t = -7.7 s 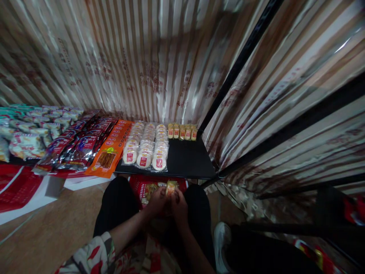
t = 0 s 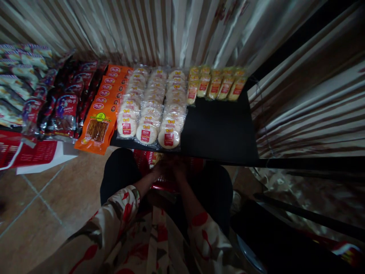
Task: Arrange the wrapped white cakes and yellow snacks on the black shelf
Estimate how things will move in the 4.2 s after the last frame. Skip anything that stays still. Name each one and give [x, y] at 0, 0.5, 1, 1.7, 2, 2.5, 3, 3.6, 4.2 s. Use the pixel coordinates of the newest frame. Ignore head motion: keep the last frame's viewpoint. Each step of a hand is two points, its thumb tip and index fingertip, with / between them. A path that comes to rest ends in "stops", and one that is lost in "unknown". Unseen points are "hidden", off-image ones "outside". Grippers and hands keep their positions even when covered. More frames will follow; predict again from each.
small yellow wrapped snack with red label: hidden hidden [171, 166] [180, 175] [186, 175] [193, 163] [200, 155] [204, 150] [207, 136]
left hand: [167, 167]/[168, 163] [169, 169]/[169, 162] [169, 173]/[170, 170] [180, 182]/[181, 176] [185, 183]/[182, 178] [194, 171]/[189, 168] [195, 164]/[197, 160] [194, 158]/[198, 154] [203, 146]/[204, 143]

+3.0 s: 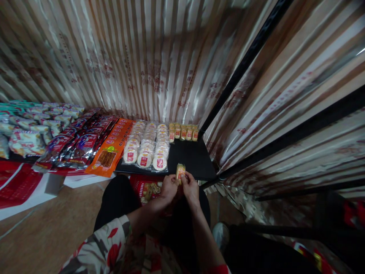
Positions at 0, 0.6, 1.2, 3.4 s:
small yellow wrapped snack with red label: [180, 173] [182, 169] [182, 162] [179, 140]
left hand: [178, 180]/[179, 178] [177, 175]/[179, 173] [181, 166]/[182, 165] [182, 141]/[181, 140]
right hand: [182, 175]/[182, 172] [183, 171]/[183, 168] [184, 164]/[185, 160] [182, 139]/[183, 137]

